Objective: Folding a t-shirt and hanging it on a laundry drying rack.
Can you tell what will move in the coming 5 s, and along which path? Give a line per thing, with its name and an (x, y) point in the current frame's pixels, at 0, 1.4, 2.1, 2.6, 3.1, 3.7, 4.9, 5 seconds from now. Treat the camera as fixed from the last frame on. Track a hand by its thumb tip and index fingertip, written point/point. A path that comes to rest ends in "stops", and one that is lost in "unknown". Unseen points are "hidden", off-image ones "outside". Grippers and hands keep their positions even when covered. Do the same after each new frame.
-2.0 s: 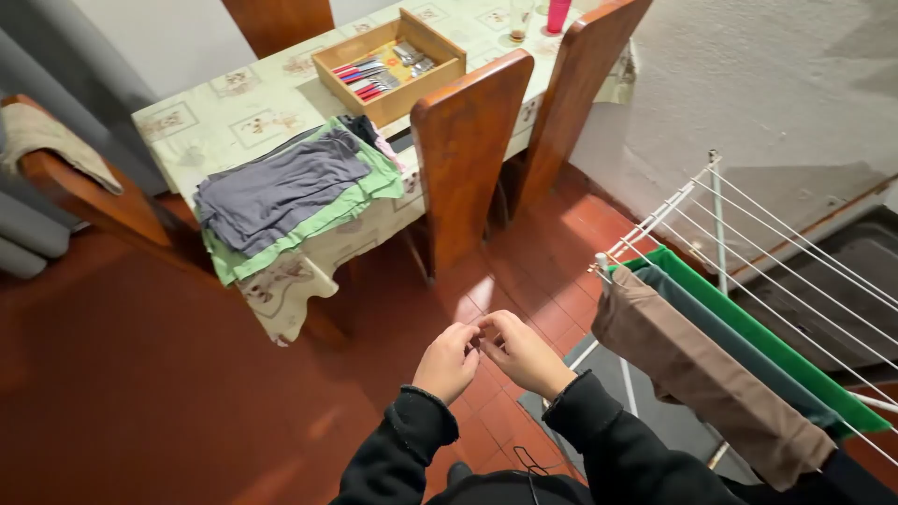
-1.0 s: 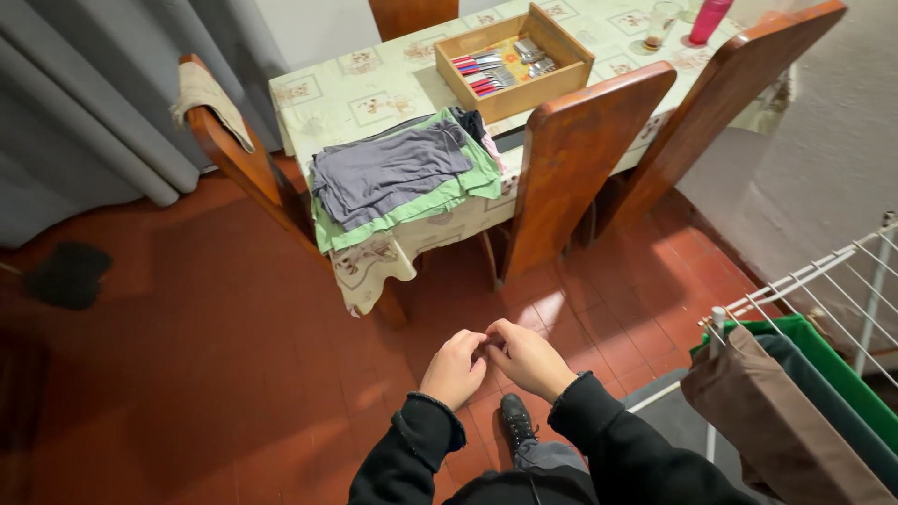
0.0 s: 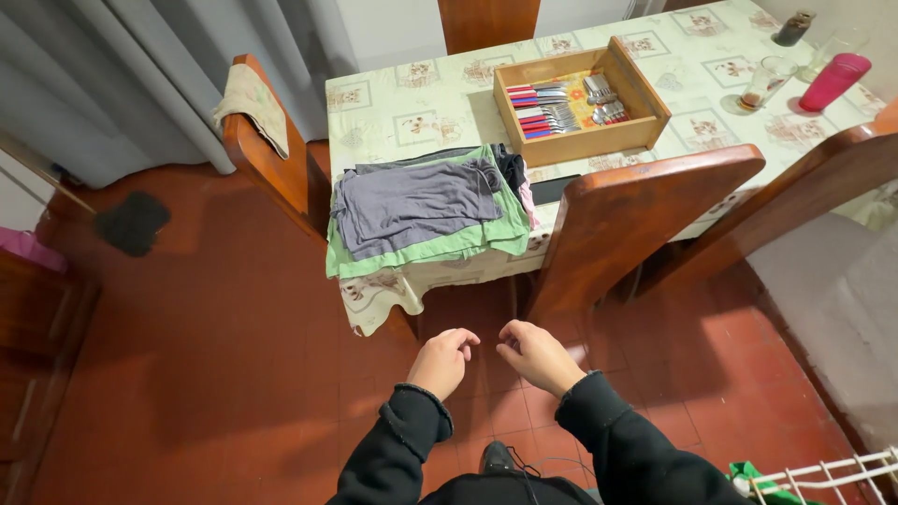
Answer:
left hand: (454, 352)/(474, 342) (377, 303)/(392, 294) (380, 302)/(386, 295) (396, 298)/(394, 278) (402, 281)/(390, 256) (402, 287)/(399, 284) (404, 288)/(394, 273) (400, 288)/(395, 276)
right hand: (500, 348)/(506, 339) (436, 302)/(443, 288) (448, 291)/(455, 279) (474, 266)/(473, 246) (478, 262)/(472, 245) (473, 258)/(477, 257) (469, 211)/(486, 185) (469, 209)/(486, 182)

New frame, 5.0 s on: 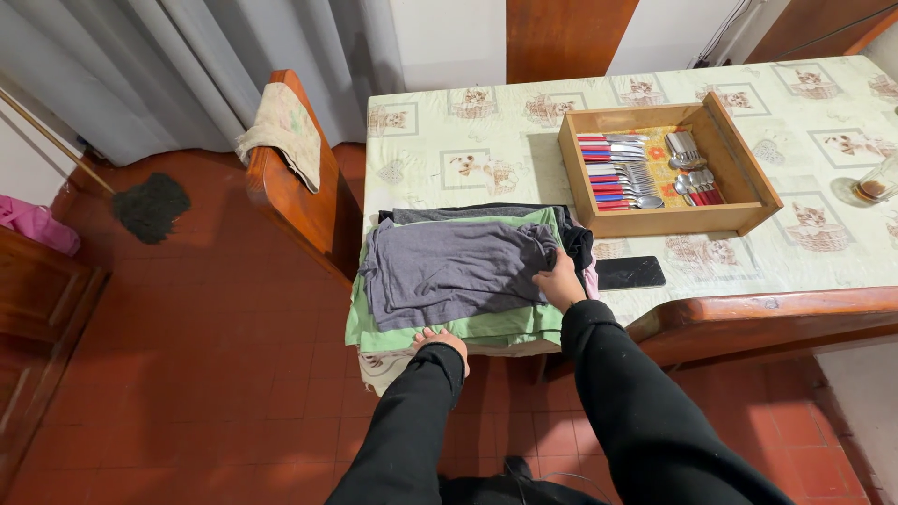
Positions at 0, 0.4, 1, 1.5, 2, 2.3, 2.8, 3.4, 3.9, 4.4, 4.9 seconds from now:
gray t-shirt: (457, 272) (444, 272) (452, 271) (456, 274) (461, 294) (473, 304) (487, 299) (451, 359) (409, 399) (436, 419) (530, 444)
left hand: (444, 357)/(438, 337) (448, 367)/(438, 328) (454, 366)/(440, 333) (462, 364)/(446, 326) (469, 326)/(433, 315) (451, 290)/(398, 277) (428, 276)/(431, 266) (407, 297)/(411, 292) (419, 325)/(428, 307) (454, 366)/(449, 314) (475, 364)/(475, 327)
right hand: (535, 279)/(557, 246) (505, 297)/(532, 267) (528, 267)/(532, 256) (534, 254)/(519, 253) (525, 257)/(512, 261) (518, 268)/(503, 278) (552, 255)/(541, 247) (516, 313)/(521, 285) (458, 385)/(461, 323) (522, 343)/(508, 307) (605, 338)/(604, 322)

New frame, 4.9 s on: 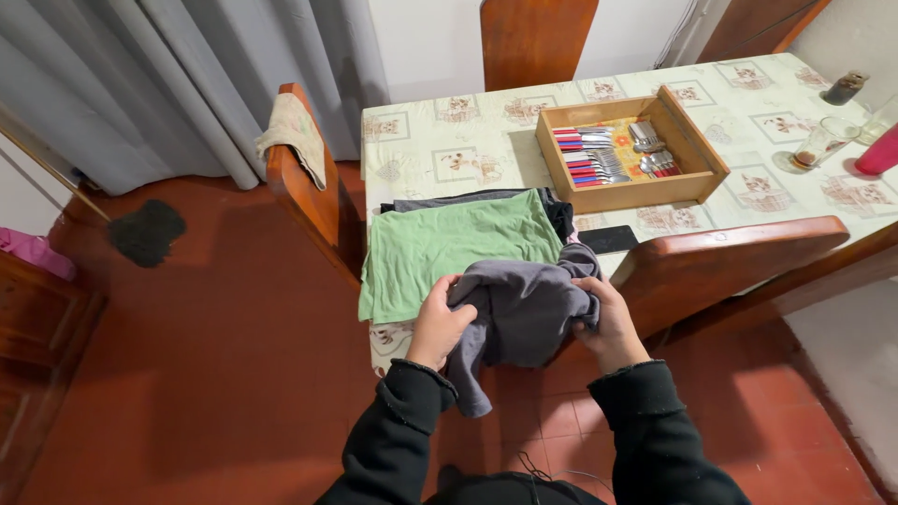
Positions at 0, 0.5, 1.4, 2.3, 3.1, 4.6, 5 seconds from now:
gray t-shirt: (519, 309) (568, 316) (565, 356) (589, 447) outside outside outside
left hand: (472, 306)/(469, 277) (502, 312)/(498, 297) (496, 334)/(489, 331) (508, 425)/(504, 389) (620, 481)/(606, 454) outside outside
right hand: (579, 279)/(578, 268) (636, 287)/(635, 274) (638, 335)/(634, 314) (680, 438)/(663, 414) outside outside outside

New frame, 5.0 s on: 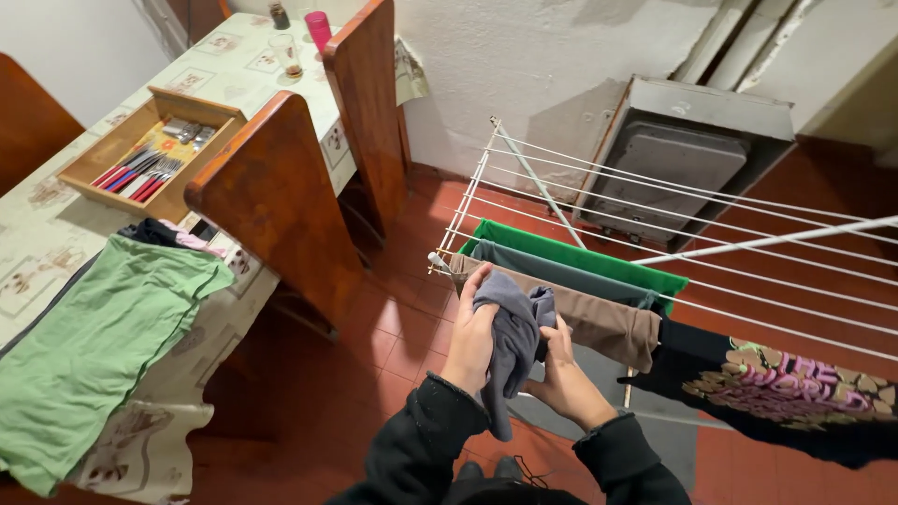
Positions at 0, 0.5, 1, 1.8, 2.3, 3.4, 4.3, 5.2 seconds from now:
gray t-shirt: (512, 334) (528, 327) (570, 323) (658, 325) (708, 330) (834, 352) (839, 302) (878, 263)
left hand: (494, 302)/(492, 267) (494, 295)/(505, 271) (529, 290)/(540, 269) (565, 292)/(578, 268) (591, 279)/(589, 270) (699, 287)/(709, 267) (711, 265)/(716, 241) (722, 247)/(731, 226)
right hand: (512, 387)/(532, 323) (562, 353)/(563, 331) (646, 334)/(639, 322) (776, 333)/(758, 329) (862, 331)/(840, 329) outside outside outside

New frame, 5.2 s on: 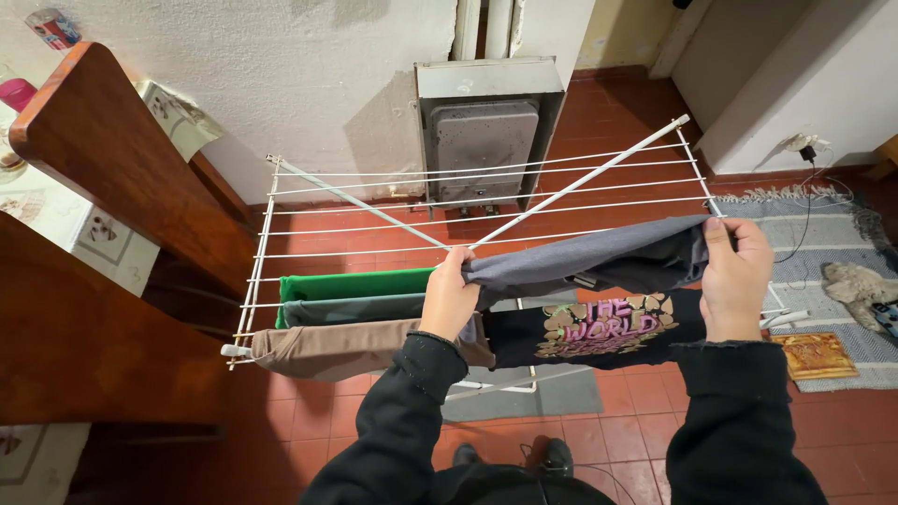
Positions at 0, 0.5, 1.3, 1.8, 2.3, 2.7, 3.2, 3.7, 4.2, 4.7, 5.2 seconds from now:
gray t-shirt: (589, 261) (625, 262) (607, 267) (619, 267) (596, 269) (604, 264) (626, 254) (603, 264) (595, 280) (591, 284) (617, 269)
left hand: (471, 280)/(471, 258) (527, 274)/(521, 256) (620, 306)/(626, 277) (596, 298)/(590, 288) (588, 297)/(588, 283) (595, 276)/(593, 266) (579, 264)/(583, 259) (563, 293)/(568, 268) (568, 296)/(557, 277) (566, 299)/(557, 285) (571, 267)/(564, 259)
right hand: (711, 222)/(709, 226) (720, 224)/(720, 234) (699, 224)/(689, 231) (726, 228)/(724, 238) (665, 285)/(664, 265) (659, 296)/(644, 259) (697, 241)/(697, 222) (661, 270)/(650, 258) (638, 273)/(642, 272) (633, 273)/(635, 276) (685, 245)/(668, 233)

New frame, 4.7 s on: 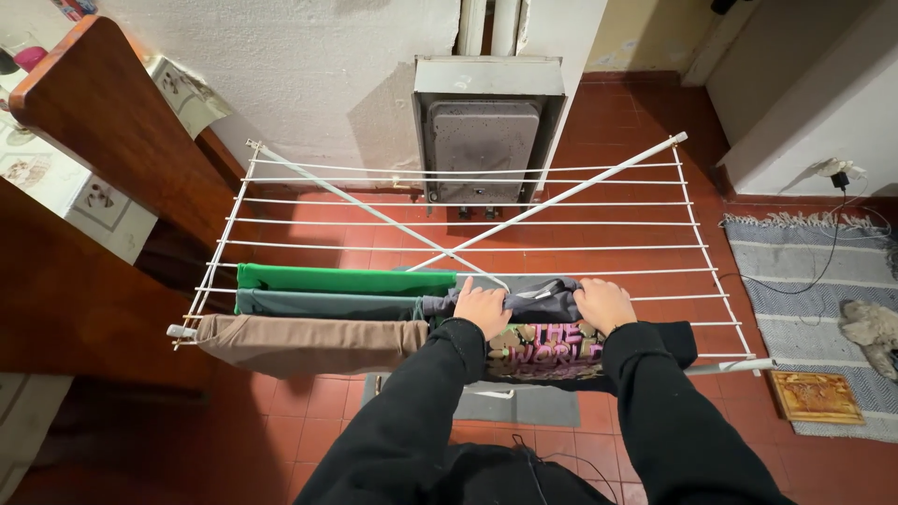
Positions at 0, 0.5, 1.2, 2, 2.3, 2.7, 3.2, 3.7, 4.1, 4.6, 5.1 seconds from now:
gray t-shirt: (537, 299) (555, 287) (562, 256) (558, 253) (544, 254) (553, 262) (536, 292) (545, 279) (561, 271) (575, 270) (579, 272)
left hand: (507, 312)/(502, 298) (507, 282)/(500, 273) (462, 233)/(460, 213) (442, 224)/(441, 204) (430, 213)/(420, 195) (454, 246)/(456, 221) (469, 288)/(481, 274) (448, 267)/(454, 252) (473, 268)/(469, 237) (453, 258)/(465, 236) (457, 272)/(473, 251)
right hand: (581, 291)/(586, 294) (628, 268)/(614, 254) (675, 226)/(672, 220) (705, 225)/(707, 219) (667, 242)/(659, 241) (664, 244)/(671, 228) (593, 291)/(589, 277) (639, 257)/(642, 262) (699, 250)/(690, 235) (715, 244)/(722, 241) (710, 235)/(714, 237)

